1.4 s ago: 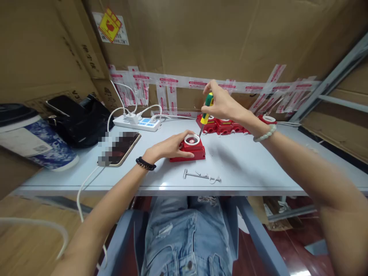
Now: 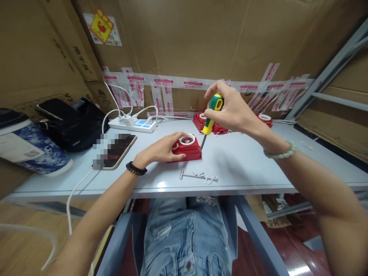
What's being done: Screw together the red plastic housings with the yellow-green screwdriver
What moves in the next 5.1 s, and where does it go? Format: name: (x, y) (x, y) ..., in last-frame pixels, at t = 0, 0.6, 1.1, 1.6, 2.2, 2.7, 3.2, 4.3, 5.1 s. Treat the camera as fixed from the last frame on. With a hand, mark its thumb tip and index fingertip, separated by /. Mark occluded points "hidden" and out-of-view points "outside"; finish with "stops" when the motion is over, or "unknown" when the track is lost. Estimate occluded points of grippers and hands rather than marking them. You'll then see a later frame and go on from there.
yellow-green screwdriver: (209, 123) (202, 124) (201, 126) (199, 128) stops
white plastic ring: (187, 139) (183, 132) (183, 133) (183, 133) (183, 133) (183, 133) hidden (183, 132) (183, 133)
left hand: (186, 156)/(192, 139) (188, 147)/(184, 124) (188, 154)/(188, 127) stops
right hand: (208, 112)/(210, 100) (201, 115)/(199, 103) (200, 117)/(199, 107) unknown

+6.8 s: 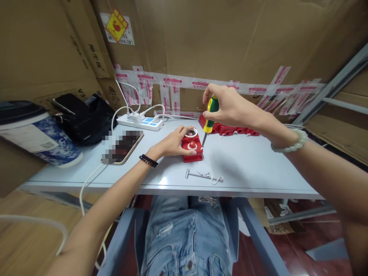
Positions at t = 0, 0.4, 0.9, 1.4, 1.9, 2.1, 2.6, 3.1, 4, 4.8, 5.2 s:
yellow-green screwdriver: (209, 123) (210, 133) (213, 129) (199, 127) (206, 129) (207, 132) (206, 131) (201, 132) hidden (207, 136) (207, 134)
left hand: (195, 154)/(196, 129) (202, 161)/(203, 143) (201, 161)/(202, 152) (193, 155)/(195, 130) (194, 154)/(192, 132) stops
right hand: (207, 115)/(204, 106) (206, 123)/(205, 115) (210, 120)/(208, 109) (198, 120)/(195, 112) (203, 119)/(201, 111) (203, 121)/(202, 113) (203, 121)/(200, 114) (198, 118)/(196, 114) unknown

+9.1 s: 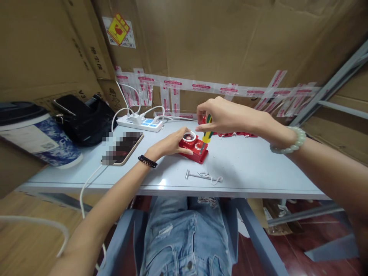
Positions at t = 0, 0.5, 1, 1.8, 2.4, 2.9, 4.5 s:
yellow-green screwdriver: (208, 135) (205, 131) (210, 127) (217, 168) (223, 160) (231, 150) (232, 150)
red plastic housing cover: (194, 144) (194, 143) (194, 143) (192, 144) (193, 142) (193, 128) (204, 127)
white plastic ring: (189, 136) (189, 136) (189, 136) (189, 136) (188, 136) (186, 123) (196, 120)
small white screw: hidden hidden (200, 147) hidden hidden (207, 166) (207, 166)
left hand: (193, 154)/(192, 135) (193, 154)/(192, 134) (193, 154)/(192, 135) (194, 153)/(192, 136) (194, 152)/(191, 134) (197, 138)/(188, 119) unknown
right hand: (199, 132)/(203, 124) (200, 125)/(200, 119) (208, 116)/(203, 106) (202, 154)/(205, 155) (204, 145)/(209, 147) (205, 124)/(214, 135) (214, 121)/(220, 129)

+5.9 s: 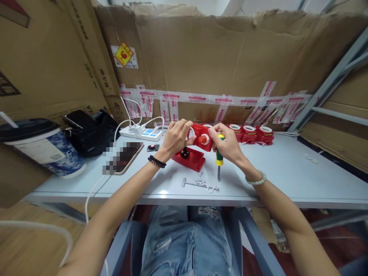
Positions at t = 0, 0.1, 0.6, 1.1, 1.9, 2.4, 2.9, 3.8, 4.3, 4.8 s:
yellow-green screwdriver: (220, 159) (220, 158) (210, 146) (230, 157) (221, 142) (214, 143) (213, 143) (213, 144) (214, 145) (237, 164)
red plastic housing cover: (200, 136) (201, 135) (193, 127) (195, 132) (204, 134) (199, 139) (196, 143) (199, 138) (191, 135) (197, 153)
red plastic housing base: (189, 159) (189, 159) (189, 159) (189, 159) (189, 159) (189, 159) (189, 159) (189, 159) (189, 159) (197, 165)
white plastic ring: (191, 133) (193, 132) (185, 125) (188, 129) (196, 134) (191, 139) (187, 145) hidden hidden (151, 152)
left hand: (197, 136)/(192, 127) (197, 135)/(192, 125) (187, 123)/(184, 122) (191, 134)/(187, 122) (195, 143)/(197, 126) (194, 145)/(195, 130) (191, 133)/(191, 138) (180, 148)/(182, 128) (200, 144)/(197, 127) (204, 162)/(198, 145)
right hand: (209, 128)/(214, 135) (209, 127)/(215, 134) (199, 140)/(205, 141) (204, 140)/(202, 125) (203, 147)/(205, 123) (201, 151)/(200, 128) (201, 150)/(198, 129) (199, 151)/(200, 127) (198, 154)/(202, 128) (202, 166)/(204, 142)

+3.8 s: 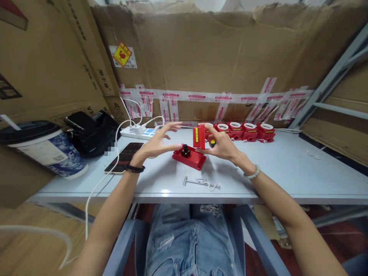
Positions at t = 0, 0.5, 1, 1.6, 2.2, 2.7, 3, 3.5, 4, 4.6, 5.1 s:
yellow-green screwdriver: (213, 142) (214, 143) (238, 162) (238, 159) (241, 153) (233, 157) (229, 163) (229, 161) (230, 144) (221, 141) (224, 128)
red plastic housing cover: (199, 136) (191, 134) (197, 152) (183, 131) (177, 126) stops
red plastic housing base: (189, 157) (189, 157) (198, 163) (186, 141) (180, 136) (180, 136) (180, 136) (180, 136) hidden hidden hidden
red housing with white ring: (207, 130) (207, 130) (207, 130) (207, 130) (209, 129) (203, 145) (199, 146) (195, 147) (187, 138) stops
left hand: (181, 147)/(181, 126) (200, 142)/(197, 125) (204, 160)/(198, 144) (180, 140)/(188, 132) (213, 137)/(215, 125) (194, 150)/(206, 139) (189, 151)/(202, 137) (192, 156)/(197, 136) (189, 151)/(188, 133) (189, 147)/(184, 130) (189, 148)/(185, 130)
right hand: (199, 150)/(200, 126) (198, 152)/(202, 126) (203, 165)/(204, 141) (207, 153)/(209, 140) (214, 137)/(217, 128) (207, 144)/(210, 139) (197, 152)/(206, 149) (201, 157)/(202, 146) (223, 119)/(226, 127) (217, 129)/(224, 132) (230, 114)/(234, 119)

